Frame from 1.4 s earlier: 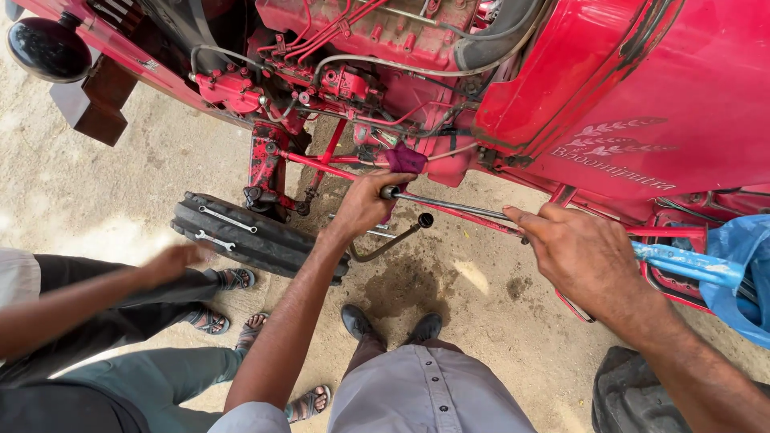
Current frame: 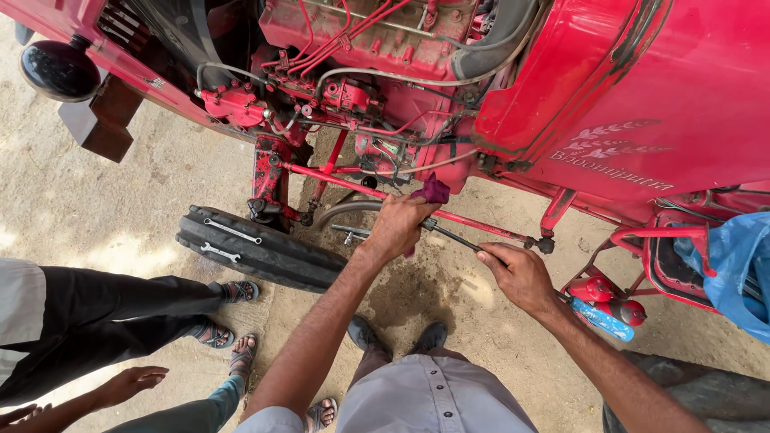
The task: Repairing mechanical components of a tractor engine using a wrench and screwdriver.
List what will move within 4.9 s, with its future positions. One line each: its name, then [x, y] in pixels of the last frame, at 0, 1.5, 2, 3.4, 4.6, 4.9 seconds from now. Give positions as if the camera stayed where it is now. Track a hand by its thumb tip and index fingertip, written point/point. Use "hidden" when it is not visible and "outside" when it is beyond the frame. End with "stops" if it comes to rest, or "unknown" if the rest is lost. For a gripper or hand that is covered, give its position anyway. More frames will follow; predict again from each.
long blue-handled screwdriver: [529, 274] [521, 266] [570, 266] [513, 245] [569, 203] [531, 218]
curved black hose: [327, 216] [371, 286] [329, 244] [343, 255] [352, 247] [353, 240]
purple cloth rag: [432, 192] [397, 196] [397, 201] [413, 216] hidden hidden
left hand: [411, 221]/[437, 202] [388, 228]/[407, 203] [393, 229]/[406, 203] [417, 242]/[436, 227] [452, 224]/[451, 221] [470, 223]/[464, 230]
right hand: [478, 257]/[480, 248] [485, 257]/[478, 234] [478, 256]/[469, 242] [465, 246]/[477, 243] [532, 214]/[540, 213] [508, 223]/[511, 216]

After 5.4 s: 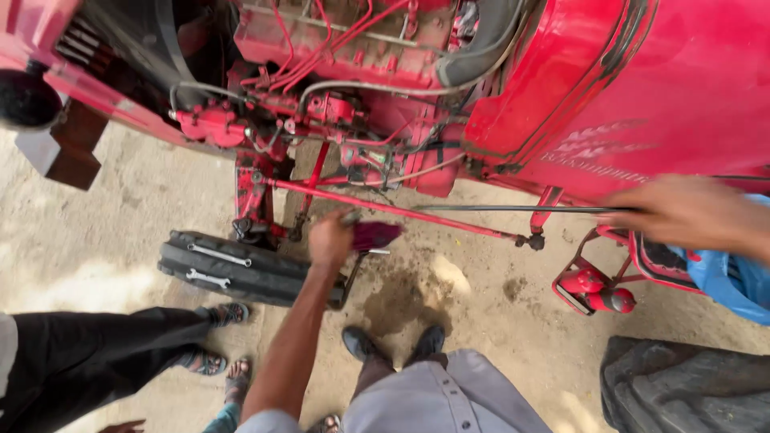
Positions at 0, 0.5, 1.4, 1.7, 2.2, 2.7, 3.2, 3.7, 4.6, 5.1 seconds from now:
long blue-handled screwdriver: [620, 210] [567, 235] [602, 219] [566, 250] [565, 251] [533, 240] [589, 228] [551, 259] [569, 227] [565, 230]
curved black hose: [343, 286] [357, 285] [335, 309] [356, 297] [351, 257] [342, 255] [332, 263] [353, 285] [350, 304] [365, 287]
purple cloth rag: [373, 235] [379, 195] [368, 221] [388, 219] [397, 220] [439, 216] [370, 200] [400, 234] [401, 233] [405, 204]
left hand: [365, 220]/[366, 208] [388, 223]/[396, 211] [377, 241]/[385, 226] [399, 231]/[404, 211] [427, 242]/[447, 229] [447, 251]/[454, 236] [379, 220]/[382, 203] [399, 227]/[403, 207] [397, 235]/[405, 215] [418, 232]/[424, 216]
right hand: [596, 217]/[599, 207] [558, 243]/[561, 243] [598, 232]/[588, 209] [549, 258]/[538, 235] [516, 260]/[507, 243] [496, 250]/[478, 227] [576, 238]/[568, 239] [535, 268]/[542, 269] [553, 234]/[553, 225] [519, 238]/[518, 227]

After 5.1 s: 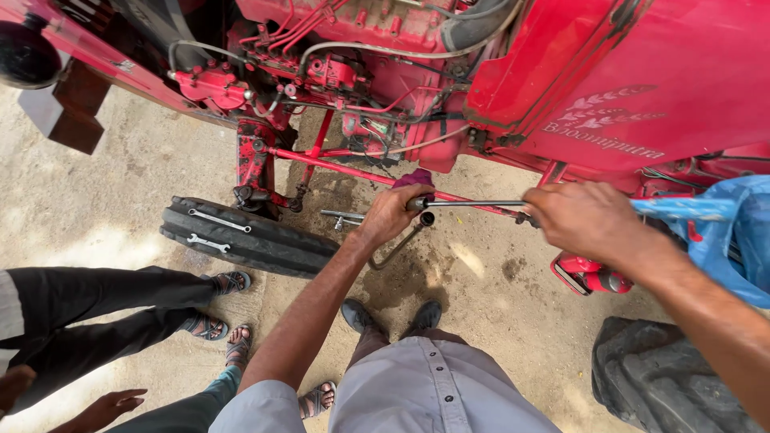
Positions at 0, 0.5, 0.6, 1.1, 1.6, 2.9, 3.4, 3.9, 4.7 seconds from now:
long blue-handled screwdriver: [577, 206] [537, 211] [537, 214] [542, 221] [504, 229] outside hidden hidden hidden
curved black hose: [372, 263] [355, 230] [349, 231] [370, 257] [401, 265] [420, 260] [422, 263] [404, 246] [369, 148]
purple cloth rag: [414, 182] [435, 192] [433, 193] [371, 166] [404, 198] [411, 149] [439, 177] [400, 140] [290, 220]
left hand: [426, 210]/[432, 194] [453, 217]/[444, 211] [448, 215]/[441, 209] [409, 181]/[398, 188] [412, 177]/[408, 174] [423, 167]/[421, 150] [437, 159]/[435, 143] [400, 139]/[396, 124] [340, 252]/[329, 214]
right hand: [531, 213]/[530, 203] [472, 219]/[482, 211] [472, 219]/[484, 218] [509, 214]/[513, 218] [479, 221]/[479, 220] outside unknown

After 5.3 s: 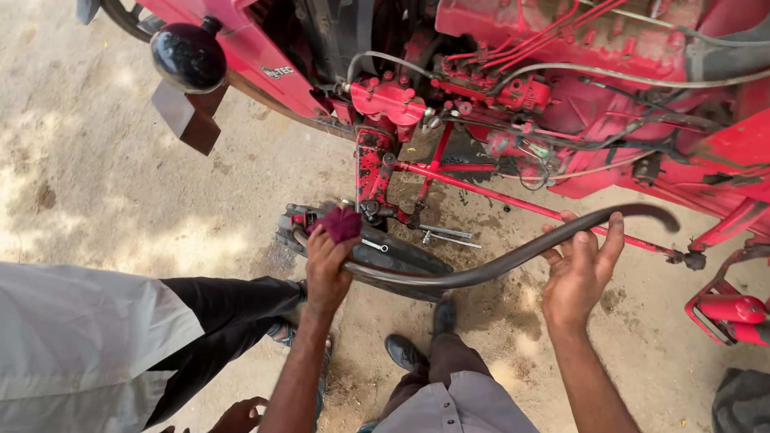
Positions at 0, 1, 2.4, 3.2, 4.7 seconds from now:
curved black hose: [472, 277] [235, 205] [272, 210] [268, 262] [265, 200]
purple cloth rag: [340, 224] [133, 129] [182, 134] [144, 143] [192, 132]
left hand: [347, 250]/[358, 238] [136, 149]/[138, 153] [186, 127]/[184, 133] [190, 133]/[187, 137] [276, 183]/[243, 147]
right hand: [570, 236]/[600, 212] [380, 134]/[391, 152] [393, 162]/[400, 178] [394, 162]/[400, 177] [401, 189]/[404, 196]

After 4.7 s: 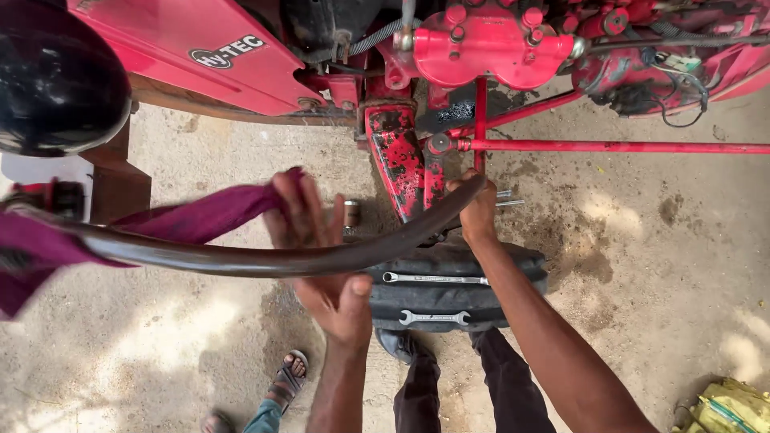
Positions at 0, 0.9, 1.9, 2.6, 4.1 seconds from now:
curved black hose: [271, 262] [294, 359] [369, 374] [403, 353] [355, 327]
purple cloth rag: [156, 229] [426, 161] [360, 198] stops
left hand: [369, 270]/[265, 219] [474, 204]/[419, 141] [460, 267]/[473, 226] [446, 278]/[451, 232] [405, 277]/[395, 228]
right hand: [450, 185]/[461, 194] [421, 189]/[427, 187] [410, 219]/[420, 196] [425, 197]/[422, 197] [378, 208]/[380, 205]

